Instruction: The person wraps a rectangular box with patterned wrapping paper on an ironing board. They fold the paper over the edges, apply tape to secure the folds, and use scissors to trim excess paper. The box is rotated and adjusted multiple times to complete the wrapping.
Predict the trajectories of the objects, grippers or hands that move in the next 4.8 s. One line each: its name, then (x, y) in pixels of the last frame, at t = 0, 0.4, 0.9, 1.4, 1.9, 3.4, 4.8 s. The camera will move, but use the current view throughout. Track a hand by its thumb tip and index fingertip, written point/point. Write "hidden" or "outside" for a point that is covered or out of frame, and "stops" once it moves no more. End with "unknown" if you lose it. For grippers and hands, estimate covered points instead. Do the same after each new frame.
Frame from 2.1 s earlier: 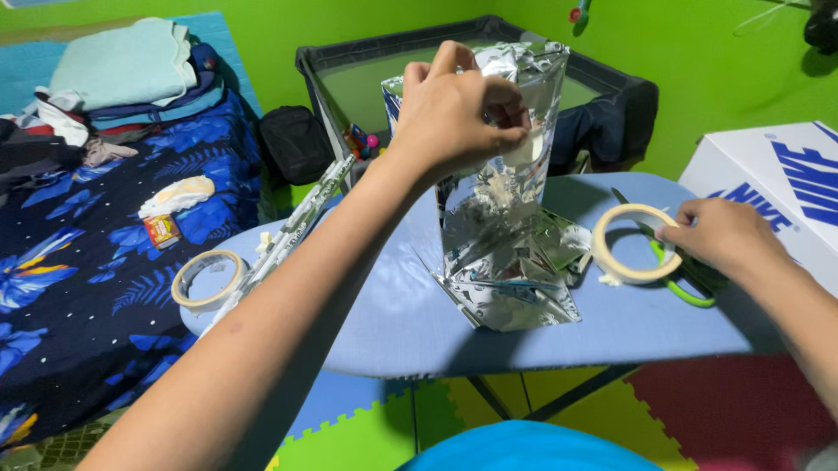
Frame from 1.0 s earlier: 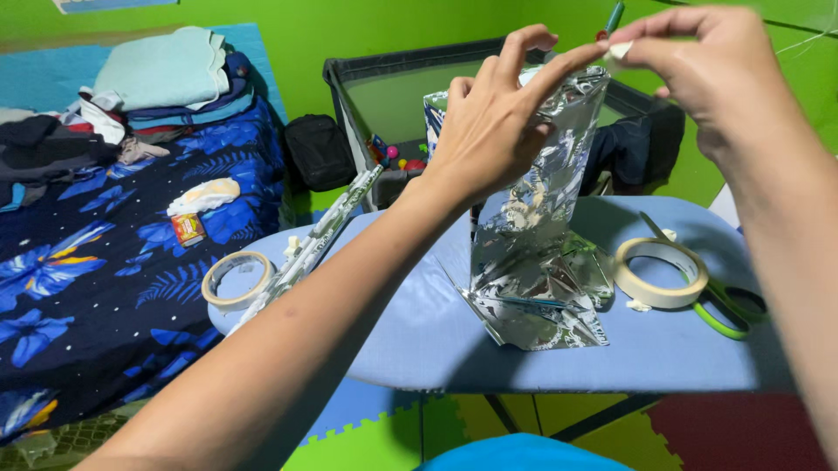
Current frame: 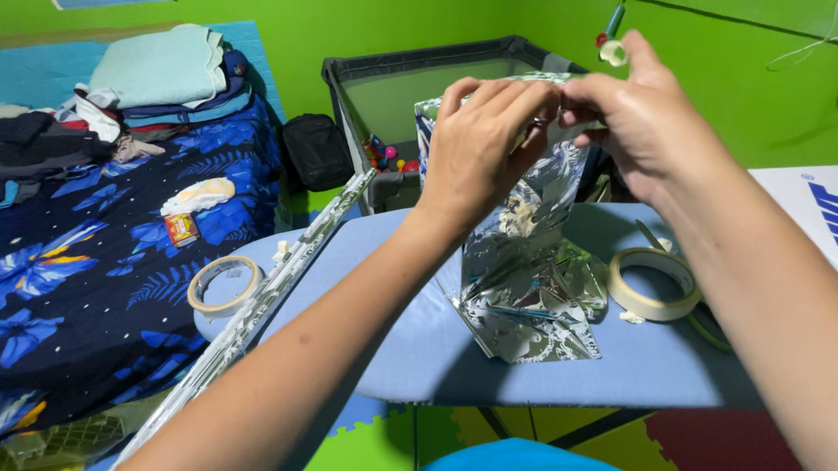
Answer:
small piece of masking tape: (613, 54) (598, 33) (577, 5) hidden hidden hidden (596, 151)
left hand: (551, 131)/(550, 98) (537, 152)/(548, 129) (528, 155)/(532, 134) (536, 112)/(534, 75) (528, 120)/(531, 93) (551, 148)/(540, 137) (529, 136)/(539, 91)
right hand: (573, 85)/(604, 37) (577, 96)/outside (547, 108)/outside (578, 85)/(627, 7) (574, 106)/outside (565, 110)/(648, 2) (599, 142)/(602, 151)

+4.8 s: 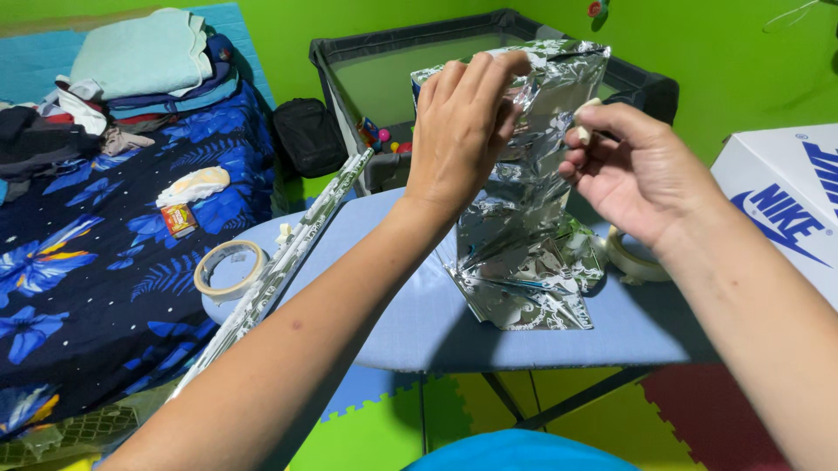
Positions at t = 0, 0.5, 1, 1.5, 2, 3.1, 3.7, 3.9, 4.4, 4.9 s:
small piece of masking tape: (585, 120) (550, 115) (561, 129) (586, 76) (591, 24) outside (563, 93) (556, 105) (543, 102) (534, 101)
left hand: (517, 108)/(525, 60) (513, 108)/(504, 51) (520, 101)/(525, 50) (531, 73)/(524, 41) (517, 83)/(526, 52) (538, 119)/(513, 109) (518, 92)/(548, 44) (517, 100)/(542, 75) (510, 106)/(559, 75) (516, 99)/(538, 83)
right hand: (588, 111)/(592, 120) (561, 84)/(554, 108) (561, 108)/(568, 122) (558, 130)/(590, 76) (552, 125)/(615, 38) (555, 70)/outside (585, 93)/(579, 89) (568, 101)/(567, 100) (553, 109)/(543, 90) (556, 110)/(543, 86)

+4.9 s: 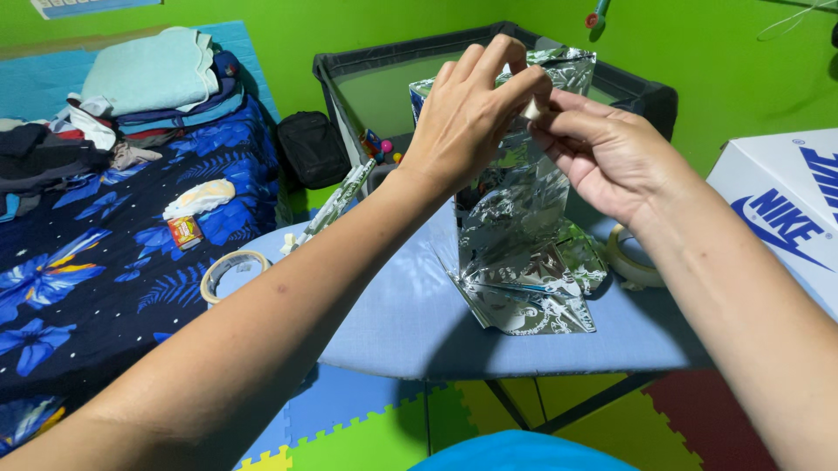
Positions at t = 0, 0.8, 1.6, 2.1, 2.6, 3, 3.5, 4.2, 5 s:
small piece of masking tape: (533, 109) hidden (553, 117) (555, 114) (557, 116) (551, 116) (549, 118) (553, 119) (598, 98)
left hand: (515, 107)/(537, 91) (551, 117)/(542, 88) (537, 122)/(544, 81) (542, 115)/(528, 99) (534, 111)/(524, 99) (540, 101)/(521, 93) (533, 95)/(519, 83) (540, 93)/(529, 83) (526, 131)/(528, 108)
right hand: (554, 117)/(541, 95) (572, 114)/(558, 102) (570, 119)/(558, 103) (571, 108)/(563, 102) (571, 117)/(562, 99) (569, 116)/(577, 101) (562, 124)/(566, 110) (557, 122)/(552, 102) (611, 111)/(611, 90)

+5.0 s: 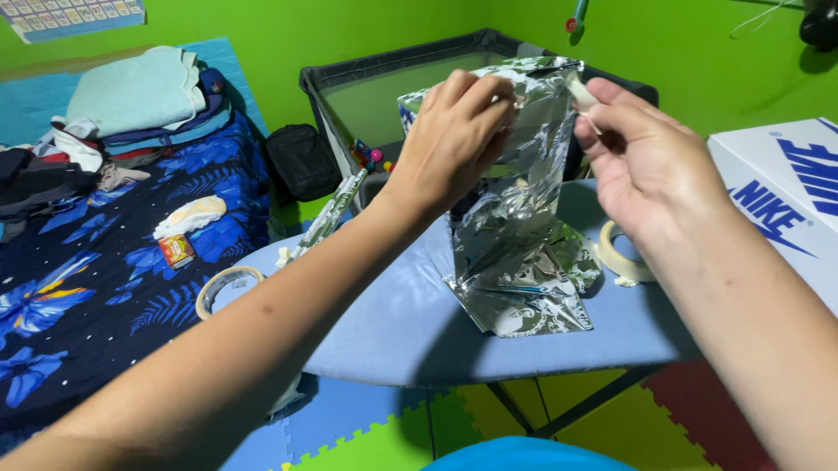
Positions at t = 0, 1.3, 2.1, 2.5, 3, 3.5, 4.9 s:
box in silver patterned wrapping paper: (505, 195) (507, 191) (516, 196) (517, 191) (523, 186) (518, 194) (603, 178)
small piece of masking tape: (581, 97) (522, 111) hidden hidden hidden hidden hidden
left hand: (512, 133)/(512, 110) (497, 150)/(503, 135) (524, 123)/(523, 92) (520, 107)/(513, 74) (509, 113)/(510, 57) (501, 140)/(516, 47) (668, 210)/(690, 93)
right hand: (594, 109)/(593, 88) (540, 118)/(544, 105) (535, 142)/(544, 133) (556, 116)/(560, 102) (535, 106)/(533, 61) (539, 112)/(519, 40) (821, 22)/(713, 117)

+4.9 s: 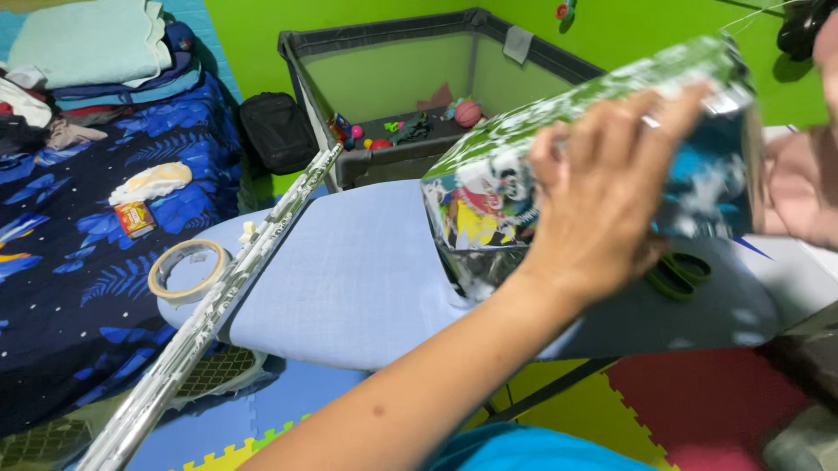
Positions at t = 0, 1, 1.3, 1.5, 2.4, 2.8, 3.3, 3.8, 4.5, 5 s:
box in silver patterned wrapping paper: (589, 177) (511, 181) (489, 188) (503, 187) (508, 143) (495, 129) (492, 133) (497, 150) stops
left hand: (650, 214)/(690, 98) (354, 164)/(422, 196) (327, 181)/(345, 201) (314, 213)/(276, 248) (470, 88)/(416, 48) (476, 107)/(388, 20) (413, 14)/(411, 69) (394, 13)/(412, 71) outside/(414, 30) outside
right hand: (816, 39)/(698, 124) (618, 147)/(573, 163) (601, 160)/(549, 182) (623, 166)/(569, 180) (623, 109)/(576, 130) (597, 54)/(578, 54) (600, 11)/(570, 37) outside/(574, 10) outside outside/(552, 5)

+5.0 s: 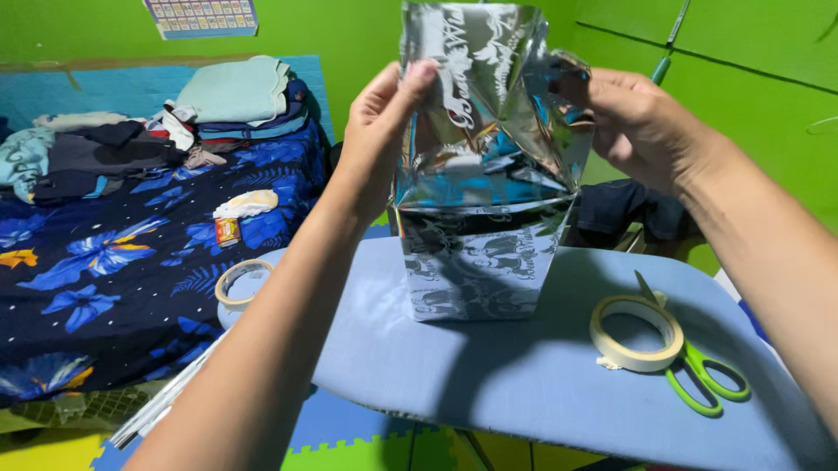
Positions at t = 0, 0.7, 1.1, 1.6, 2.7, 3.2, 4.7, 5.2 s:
box in silver patterned wrapping paper: (482, 212) (485, 211) (492, 211) (495, 207) (492, 204) (533, 235) (520, 239) (525, 238)
left hand: (423, 60)/(448, 67) (459, 45)/(481, 56) (477, 29)/(493, 44) outside (469, 119)/(441, 91) (490, 131)/(456, 131) unknown
right hand: (576, 88)/(548, 95) (546, 85)/(523, 91) (539, 81)/(530, 76) (546, 76)/(532, 93) (592, 134)/(565, 146) (643, 125)/(614, 132) (611, 127)/(616, 113) (623, 120)/(596, 125)

